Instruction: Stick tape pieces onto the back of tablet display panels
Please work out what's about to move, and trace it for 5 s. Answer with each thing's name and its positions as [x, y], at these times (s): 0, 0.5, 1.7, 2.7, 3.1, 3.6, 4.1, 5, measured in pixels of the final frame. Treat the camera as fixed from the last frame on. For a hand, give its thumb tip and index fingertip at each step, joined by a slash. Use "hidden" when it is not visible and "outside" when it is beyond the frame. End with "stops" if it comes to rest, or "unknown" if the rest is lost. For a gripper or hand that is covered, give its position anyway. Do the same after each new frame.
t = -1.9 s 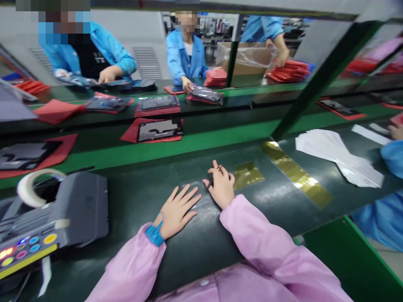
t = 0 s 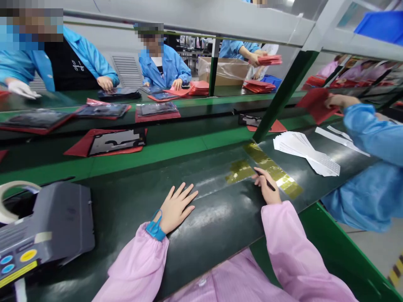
tablet display panel on red bubble bag: [253, 121] [253, 121] [253, 121] [225, 127] [165, 188] [157, 226] [161, 227] [164, 225]
black tweezers: [265, 180] [246, 181] [252, 175] [218, 123] [209, 173] [208, 232] [200, 249] [198, 250]
small yellow tape piece: hidden [230, 181] [233, 177] hidden hidden [182, 238] [169, 263] [169, 263]
left hand: [193, 206]/[198, 193] [194, 206]/[199, 193] [194, 206]/[199, 192] [182, 199]/[189, 190] [147, 185]/[172, 186] [149, 248]/[124, 232] [162, 276]/[172, 250] [161, 275]/[172, 250]
right hand: [259, 175]/[252, 172] [237, 178]/[242, 181] [241, 169]/[244, 174] [218, 131]/[218, 128] [196, 180]/[208, 183] [211, 225]/[199, 232] [193, 248]/[205, 250] [188, 249]/[202, 251]

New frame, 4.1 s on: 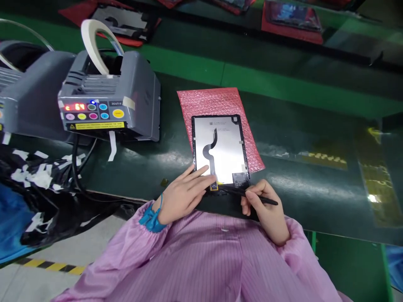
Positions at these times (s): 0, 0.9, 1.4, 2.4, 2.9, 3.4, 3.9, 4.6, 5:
tablet display panel on red bubble bag: [220, 153] [220, 152] [220, 151] [219, 151] [218, 153] [218, 153] [218, 153] [217, 144] [204, 68]
black tweezers: [251, 195] [247, 194] [247, 194] [258, 190] [264, 182] [238, 148] [220, 144] [278, 143] [288, 159]
white tape strip: [112, 146] [112, 146] [112, 146] [112, 146] [110, 150] [214, 174] [209, 166] [201, 153] [197, 77]
small yellow tape piece: [215, 186] [214, 186] [214, 186] [213, 188] [213, 188] [213, 188] [213, 188] [210, 177] [223, 90]
left hand: [202, 189]/[218, 177] [201, 188]/[218, 177] [202, 188]/[217, 177] [200, 192]/[226, 190] [123, 162]/[136, 170] [220, 212]/[234, 207] [201, 174]/[204, 165] [210, 183]/[220, 162] [243, 88]/[234, 67]
right hand: [246, 191]/[253, 198] [239, 187]/[248, 197] [239, 188]/[248, 197] [253, 183]/[261, 194] [263, 181]/[253, 189] [210, 163]/[237, 162] [202, 154]/[219, 152] [255, 143]/[266, 142] [264, 166]/[274, 160]

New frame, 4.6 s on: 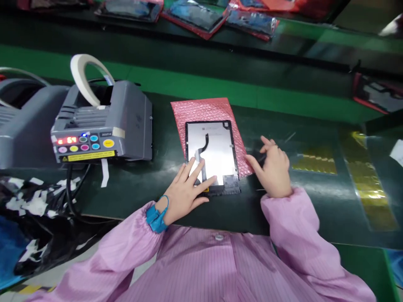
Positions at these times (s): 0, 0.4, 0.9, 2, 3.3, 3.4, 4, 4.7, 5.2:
tablet display panel on red bubble bag: [212, 156] [196, 83] [165, 74] stops
tablet display panel on red bubble bag: [381, 94] [381, 94] [381, 94] [381, 94] [235, 169] [237, 171] [243, 177] stops
black tweezers: [268, 156] [279, 170] [338, 172] [356, 124] [301, 218] [282, 209] [271, 227] [270, 228] [280, 227]
white tape strip: [198, 164] [189, 91] [161, 82] [161, 82] [161, 82] [161, 82] [161, 82] [161, 82] hidden
small yellow tape piece: [206, 190] [215, 102] [188, 86] [188, 86] [188, 86] [188, 86] [188, 86] [188, 86] hidden
small yellow tape piece: hidden hidden hidden hidden [265, 185] [253, 192] [237, 211] stops
left hand: [206, 197]/[214, 177] [232, 103]/[222, 85] [249, 195]/[264, 185] [244, 194]/[261, 185] [208, 189]/[222, 191] [217, 208]/[228, 208] [228, 219]/[231, 216] [228, 219]/[231, 214] [233, 221]/[240, 210]
right hand: [246, 157]/[257, 155] [257, 178]/[266, 172] [351, 169]/[331, 164] [338, 114]/[330, 114] [298, 218]/[269, 195] [294, 210]/[266, 197] [258, 217]/[263, 226] [253, 216]/[259, 224] [268, 214]/[272, 222]

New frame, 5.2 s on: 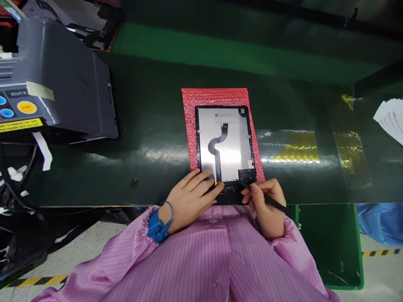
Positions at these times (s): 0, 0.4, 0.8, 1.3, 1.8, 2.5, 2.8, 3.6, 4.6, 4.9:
tablet display panel on red bubble bag: [225, 148] [223, 150] [223, 150] [223, 150] [223, 150] [220, 12] hidden hidden hidden hidden
black tweezers: [263, 196] [265, 194] [258, 171] [239, 148] [231, 133] [293, 163] [291, 156] [340, 150] [304, 158] [308, 159]
white tape strip: [43, 151] [43, 151] [178, 164] [204, 160] [198, 143] [206, 15] hidden hidden hidden hidden
small yellow tape piece: [220, 184] [219, 186] [219, 186] [219, 186] [219, 186] [232, 58] hidden hidden hidden hidden
left hand: [217, 196]/[224, 185] [4, 175]/[81, 169] [188, 188]/[197, 183] [209, 187]/[220, 185] [207, 174]/[212, 160] [218, 90]/[216, 67] [250, 88]/[252, 61] [228, 151]/[241, 138] [237, 147]/[249, 136] [237, 148]/[250, 136]
right hand: [251, 185]/[256, 193] [255, 186]/[247, 187] [227, 179]/[244, 173] [211, 152]/[233, 150] [204, 142]/[225, 134] [274, 159]/[279, 159] [275, 151]/[278, 152] [337, 145]/[337, 145] [292, 149]/[293, 156] [298, 146]/[295, 156]

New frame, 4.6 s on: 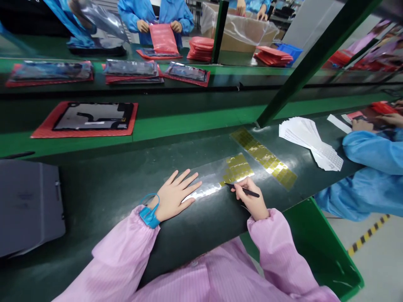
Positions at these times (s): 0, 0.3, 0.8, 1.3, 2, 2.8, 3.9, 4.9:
black tweezers: [244, 190] [246, 190] [243, 190] [243, 189] [244, 185] [244, 173] [221, 174] [234, 176]
left hand: [194, 198]/[202, 184] [194, 199]/[202, 184] [195, 199]/[202, 184] [195, 200]/[202, 184] [195, 200]/[203, 184] [93, 249]/[111, 229] [116, 253]/[116, 227] [112, 255]/[112, 232]
right hand: [233, 185]/[238, 190] [234, 183]/[239, 190] [231, 185]/[237, 189] [231, 186]/[237, 189] [232, 179]/[239, 186] [236, 168]/[239, 169] [216, 177]/[214, 172] [226, 175]/[223, 173]

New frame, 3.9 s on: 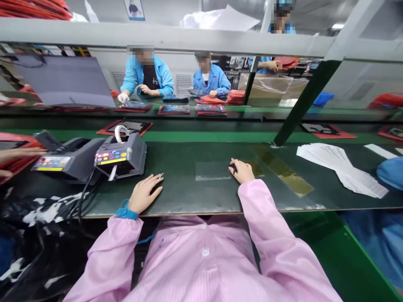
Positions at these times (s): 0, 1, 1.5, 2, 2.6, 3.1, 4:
black tweezers: [234, 167] [243, 167] [244, 165] [246, 163] [247, 162] [254, 165] hidden
white tape strip: [113, 172] [113, 172] [113, 172] [113, 172] [113, 172] [113, 172] [158, 170]
left hand: [163, 187]/[164, 179] [159, 191]/[161, 181] [158, 188]/[159, 177] [153, 185]/[156, 173] [175, 174]/[179, 167] [190, 180]/[196, 171] [154, 156]/[161, 149]

